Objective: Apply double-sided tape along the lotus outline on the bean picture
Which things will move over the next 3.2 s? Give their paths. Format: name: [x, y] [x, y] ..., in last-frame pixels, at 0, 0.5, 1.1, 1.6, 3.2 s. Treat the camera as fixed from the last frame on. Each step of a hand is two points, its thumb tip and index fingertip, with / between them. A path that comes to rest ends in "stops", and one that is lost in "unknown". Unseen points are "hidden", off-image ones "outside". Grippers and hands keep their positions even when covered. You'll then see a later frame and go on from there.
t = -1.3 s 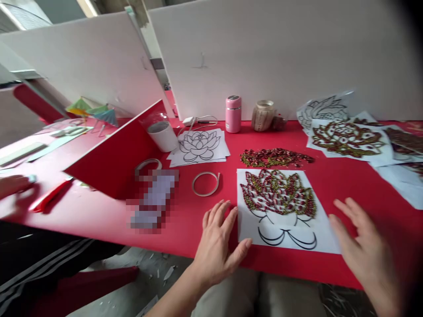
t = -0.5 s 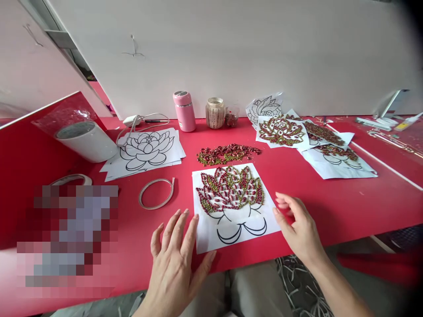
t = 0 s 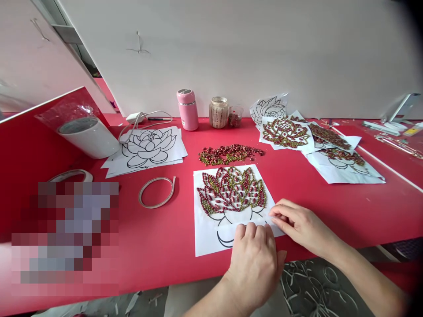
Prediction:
left hand: [284, 252]/[271, 240] [281, 248]/[271, 225] [281, 248]/[270, 223] [280, 248]/[271, 225] [276, 244]/[266, 238]

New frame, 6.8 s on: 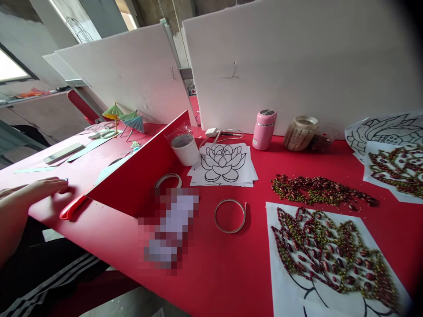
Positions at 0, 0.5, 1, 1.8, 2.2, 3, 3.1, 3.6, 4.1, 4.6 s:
white double-sided tape strip: hidden hidden [356, 312] [368, 316] [363, 314] stops

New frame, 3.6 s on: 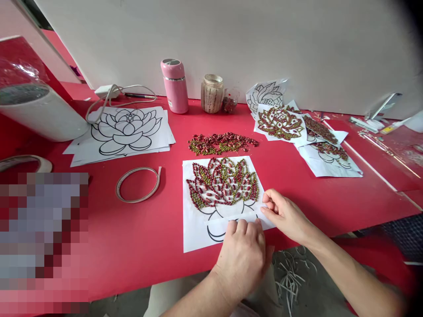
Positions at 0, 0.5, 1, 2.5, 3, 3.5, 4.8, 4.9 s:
right hand: [262, 209]/[265, 206] [261, 208]/[264, 205] [263, 210]/[266, 206] [262, 208]/[261, 211] [262, 204]/[261, 208] [263, 210]/[263, 215] [263, 208]/[262, 211] [267, 204]/[263, 204]

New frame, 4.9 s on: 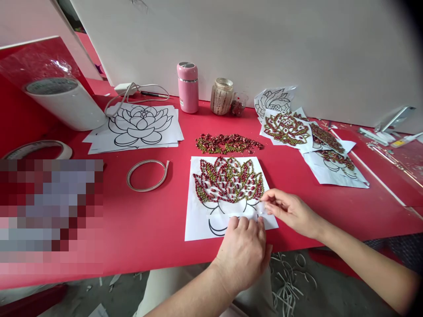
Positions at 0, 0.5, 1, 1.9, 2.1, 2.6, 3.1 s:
right hand: [268, 204]/[265, 204] [266, 211]/[267, 190] stops

